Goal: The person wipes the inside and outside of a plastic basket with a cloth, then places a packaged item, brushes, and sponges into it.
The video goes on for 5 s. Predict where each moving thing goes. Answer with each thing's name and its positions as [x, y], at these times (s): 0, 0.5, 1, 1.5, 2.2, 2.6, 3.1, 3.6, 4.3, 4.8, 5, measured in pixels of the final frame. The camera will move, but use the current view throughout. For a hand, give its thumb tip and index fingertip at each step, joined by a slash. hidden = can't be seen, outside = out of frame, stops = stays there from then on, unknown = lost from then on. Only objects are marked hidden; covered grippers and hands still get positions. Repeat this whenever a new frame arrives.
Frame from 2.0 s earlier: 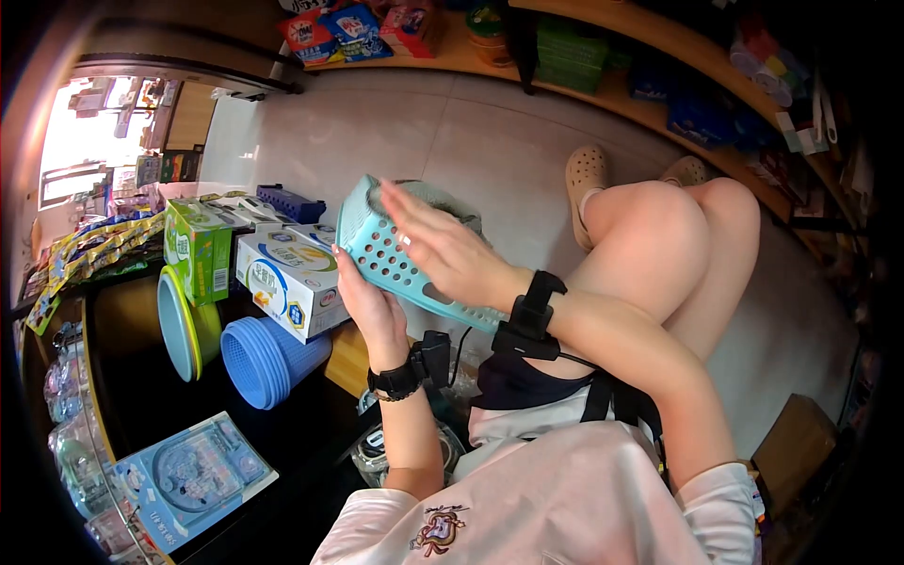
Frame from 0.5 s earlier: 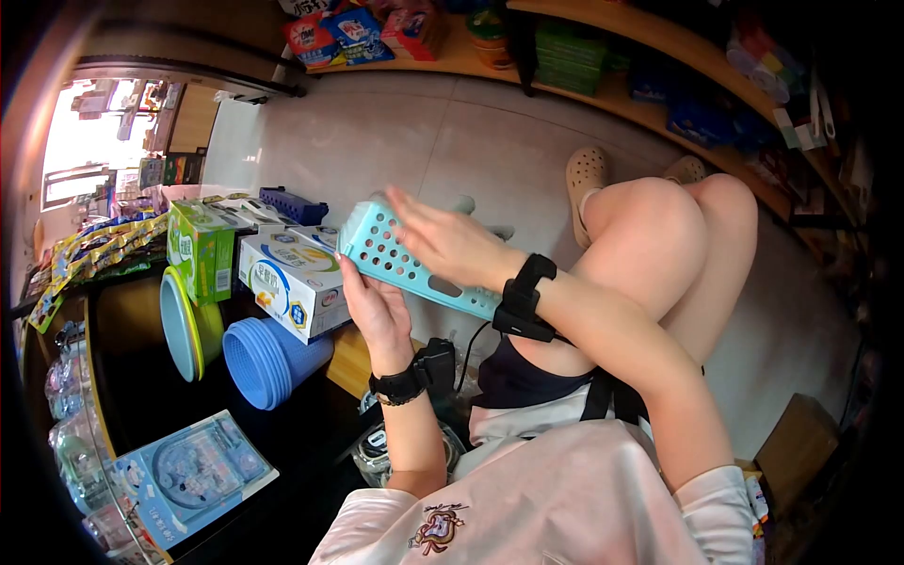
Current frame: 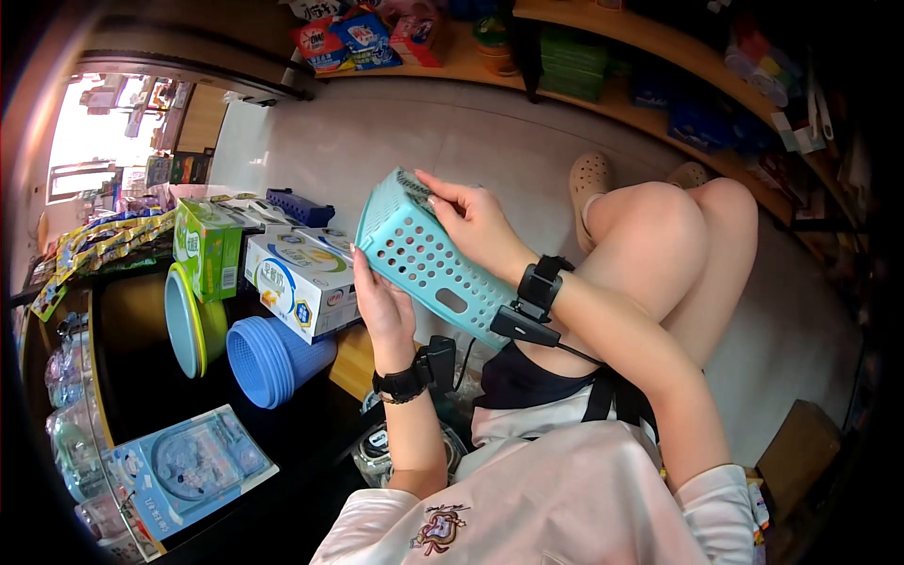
turquoise plastic basket: [428, 258] [426, 268] [430, 265] [424, 271] [427, 262] [421, 256] [401, 255] [342, 205] [351, 169] stops
gray glove-shaped cloth: [421, 194] [461, 217] [455, 216] [462, 214] [434, 218] [425, 235] [456, 243] [513, 214] [503, 219] [508, 218] [511, 218]
left hand: [350, 253]/[376, 228] [361, 247]/[386, 228] [371, 245]/[396, 229] [356, 251]/[381, 235] [349, 249]/[373, 232] [328, 255]/[350, 235] [326, 249]/[343, 235] [445, 262]/[438, 250] [445, 276]/[445, 239] [446, 274]/[447, 234] [466, 270]/[461, 239]
right hand: [435, 211]/[418, 181] [416, 267]/[387, 246] [428, 238]/[404, 212] [434, 244]/[411, 223] [415, 223]/[421, 210] [403, 246]/[413, 233] [425, 223]/[425, 212] [417, 203]/[430, 211] [451, 214]/[455, 223] [451, 210]/[451, 220] [451, 205]/[452, 217]

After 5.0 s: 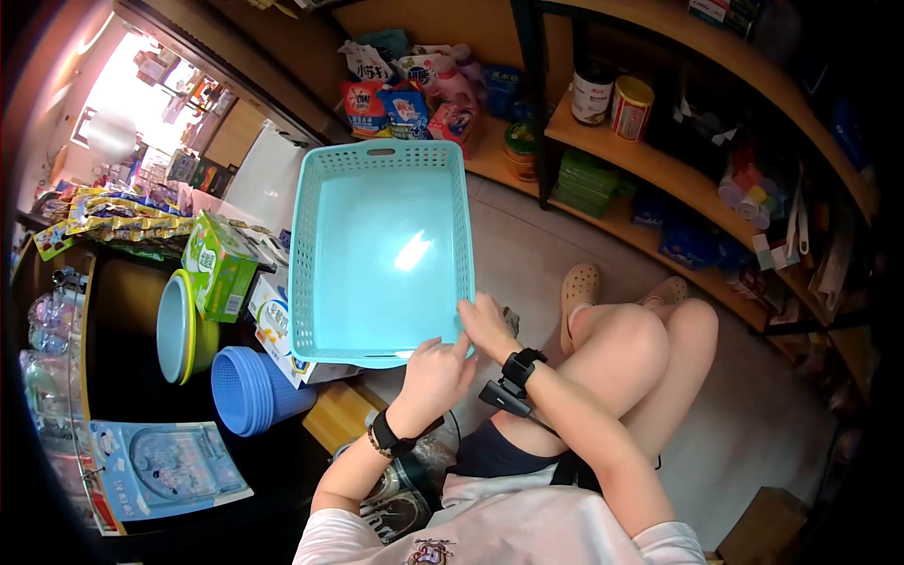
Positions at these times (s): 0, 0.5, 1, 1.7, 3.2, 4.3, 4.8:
turquoise plastic basket: [383, 251] [393, 243] [387, 249] [371, 280] [375, 317] [379, 303] [384, 295]
left hand: [468, 359]/[468, 333] [409, 341]/[402, 347] [417, 347]/[407, 353] [420, 248]/[404, 219] [403, 261]/[360, 204] [404, 268]/[392, 226] [369, 271]/[341, 242]
right hand: [463, 302]/[461, 311] [470, 297]/[465, 281] [475, 291]/[470, 278] [467, 310]/[462, 292] [473, 330]/[458, 292] [479, 322]/[464, 284] [481, 315]/[466, 276]

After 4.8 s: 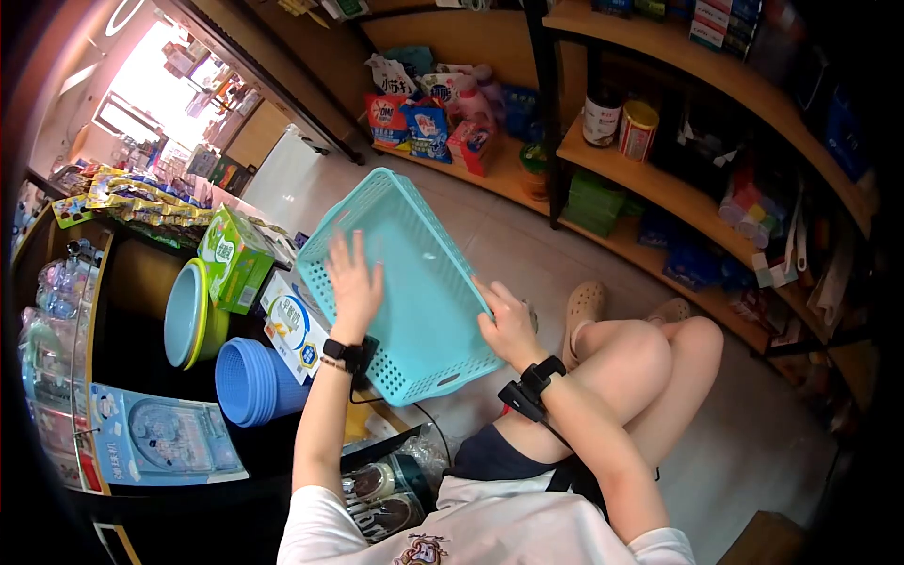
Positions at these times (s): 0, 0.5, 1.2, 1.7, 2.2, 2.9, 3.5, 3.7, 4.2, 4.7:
turquoise plastic basket: [400, 290] [402, 261] [364, 223] [325, 221] [360, 260] [510, 240] [599, 231] [600, 228] [591, 255] [523, 261]
gray glove-shaped cloth: [530, 315] [541, 313] [501, 297] [490, 301] [501, 242] [777, 405] [679, 425] [668, 433] stops
left hand: [386, 269]/[362, 239] [338, 293]/[328, 305] [290, 290]/[248, 281] [285, 295]/[268, 283] [329, 312]/[341, 301] [457, 305]/[476, 281] [538, 273]/[549, 261] [538, 273]/[545, 259] [517, 283]/[524, 268] [440, 299]/[453, 282]
right hand: [488, 314]/[477, 278] [498, 302]/[490, 261] [489, 297]/[495, 267] [493, 308]/[485, 284] [534, 220]/[527, 206] [824, 397]/[827, 392] [695, 430]/[696, 429] [702, 430]/[698, 428] [693, 442]/[695, 430] [589, 439]/[600, 417]

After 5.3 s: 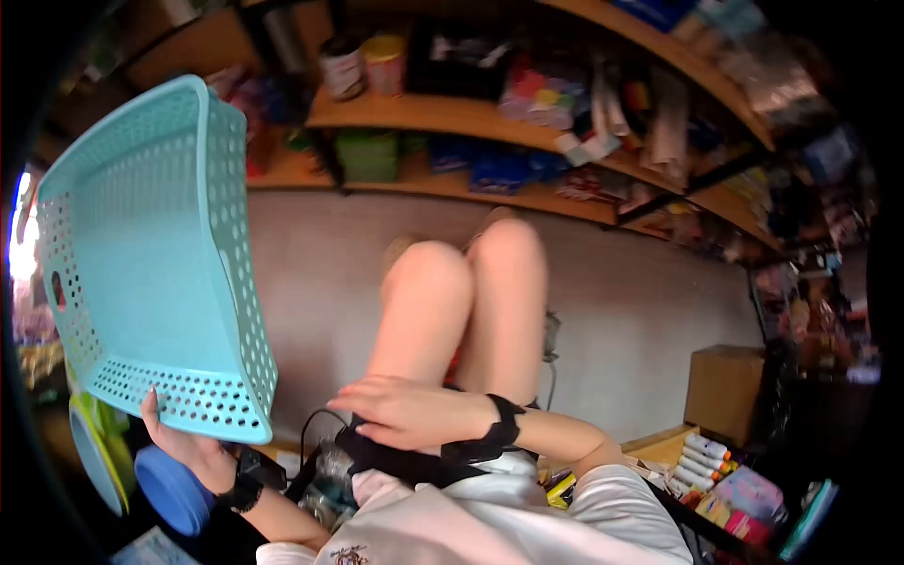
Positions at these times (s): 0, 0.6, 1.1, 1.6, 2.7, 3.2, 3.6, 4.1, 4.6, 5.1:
turquoise plastic basket: [153, 268] [457, 206] [463, 199] [465, 197] [481, 194] [475, 201] [469, 220] [410, 277] [416, 276] [397, 274]
bundle of packaged wooden utensils: [668, 130] [668, 130] [667, 138] [668, 139] [689, 146] [704, 226] [714, 279] [574, 288] [563, 288] [553, 289]
left hand: [152, 390]/[156, 359] [342, 268]/[350, 250] [350, 263]/[352, 259] [358, 247]/[363, 251] [383, 240]/[388, 238] [384, 246]/[387, 231] [380, 235]/[374, 204] [374, 198]/[398, 164] [317, 165]/[348, 176] [307, 345]/[292, 282]
right hand: [366, 431]/[339, 407] [679, 175]/[698, 172] [661, 123]/[682, 136] [663, 126]/[661, 131] [688, 141]/[686, 150] [704, 275]/[695, 258] [707, 379]/[705, 318] [612, 418]/[600, 323] [587, 381]/[584, 324] [580, 379]/[573, 328]

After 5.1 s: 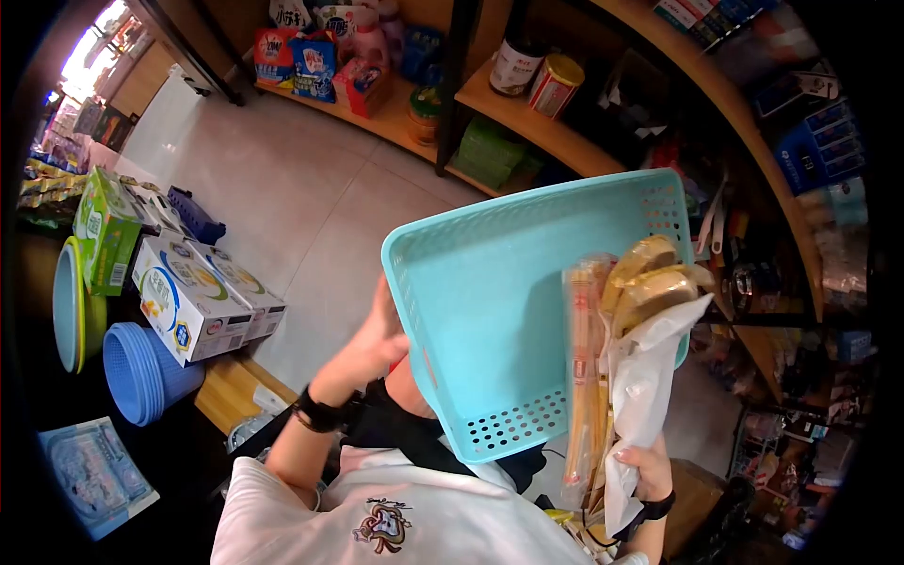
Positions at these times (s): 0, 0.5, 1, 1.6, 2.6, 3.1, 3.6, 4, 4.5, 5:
turquoise plastic basket: [530, 308] [545, 303] [555, 286] [570, 291] [587, 289] [580, 284] [575, 283] [579, 282] [583, 282] [586, 288]
bundle of packaged wooden utensils: [626, 370] [548, 347] [504, 333] [495, 353] [458, 340] [452, 338] [453, 336] [450, 331] [451, 328] [459, 330]
white long-handled brushes: [713, 219] [713, 219] [713, 219] [713, 219] [713, 219] [713, 219] [715, 206] [715, 205] [721, 205] [740, 217]
left hand: [412, 339]/[405, 259] [440, 310]/[425, 259] [432, 295]/[426, 254] [411, 280]/[451, 255] [409, 257]/[447, 247] [401, 262]/[435, 248] [404, 254]/[435, 242] [399, 253]/[432, 240] [398, 255]/[430, 242] [396, 264]/[429, 248]
right hand: [621, 454]/[624, 407] [576, 444]/[572, 384] [530, 423]/[543, 350] [536, 407]/[565, 323] [762, 335]/[752, 328] [736, 269]/[733, 270] [700, 206]/[724, 215] [700, 213]/[719, 212] [710, 221]/[723, 219] [727, 227]/[739, 222]

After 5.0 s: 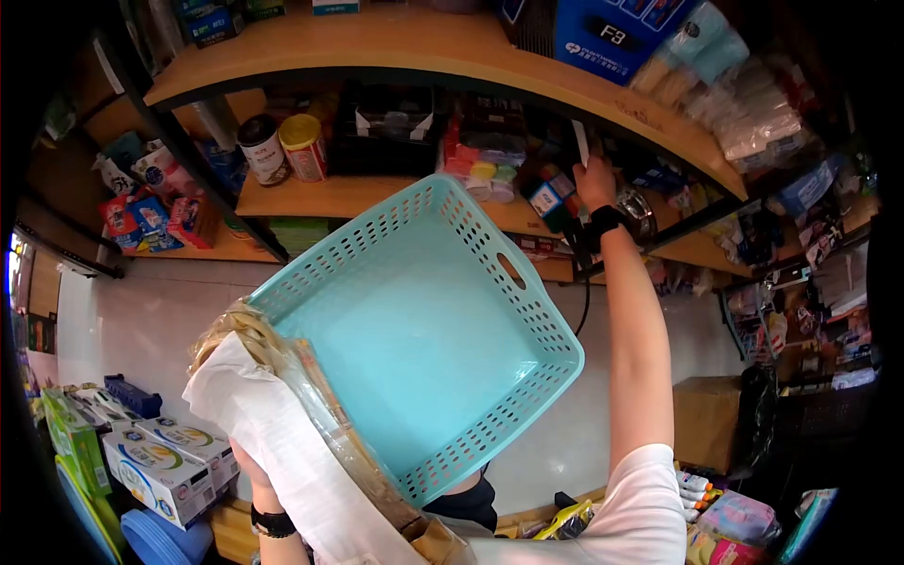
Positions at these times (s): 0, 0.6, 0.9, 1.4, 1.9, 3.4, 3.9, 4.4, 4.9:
turquoise plastic basket: [417, 339] [411, 342] [400, 351] [374, 365] [381, 360] [391, 359] [373, 378] [385, 373] [402, 355]
bundle of packaged wooden utensils: [308, 441] [314, 448] [320, 449] [328, 455] [331, 452] [319, 453] [330, 462] [330, 461] [318, 456]
white long-handled brushes: [583, 148] [585, 196] [573, 293] [443, 308] [426, 319] [442, 337] stops
multicolored sponge pack: [554, 202] [554, 202] [554, 202] [554, 202] [554, 202] [476, 259] [330, 312] [326, 308] [324, 306]
left hand: [226, 415]/[248, 385] [227, 417]/[251, 385] [229, 417]/[254, 385] [230, 422]/[259, 387] [234, 422]/[261, 389] [230, 426]/[259, 389] [230, 430]/[263, 391] [233, 427]/[267, 393] [231, 429]/[259, 396]
right hand: [574, 168]/[588, 152] [600, 249]/[612, 208] [589, 389]/[586, 328] [497, 359]/[503, 299] [484, 359]/[491, 301] [522, 345]/[533, 236] [377, 342]/[333, 295] [354, 351]/[332, 297] [559, 205]/[551, 182]

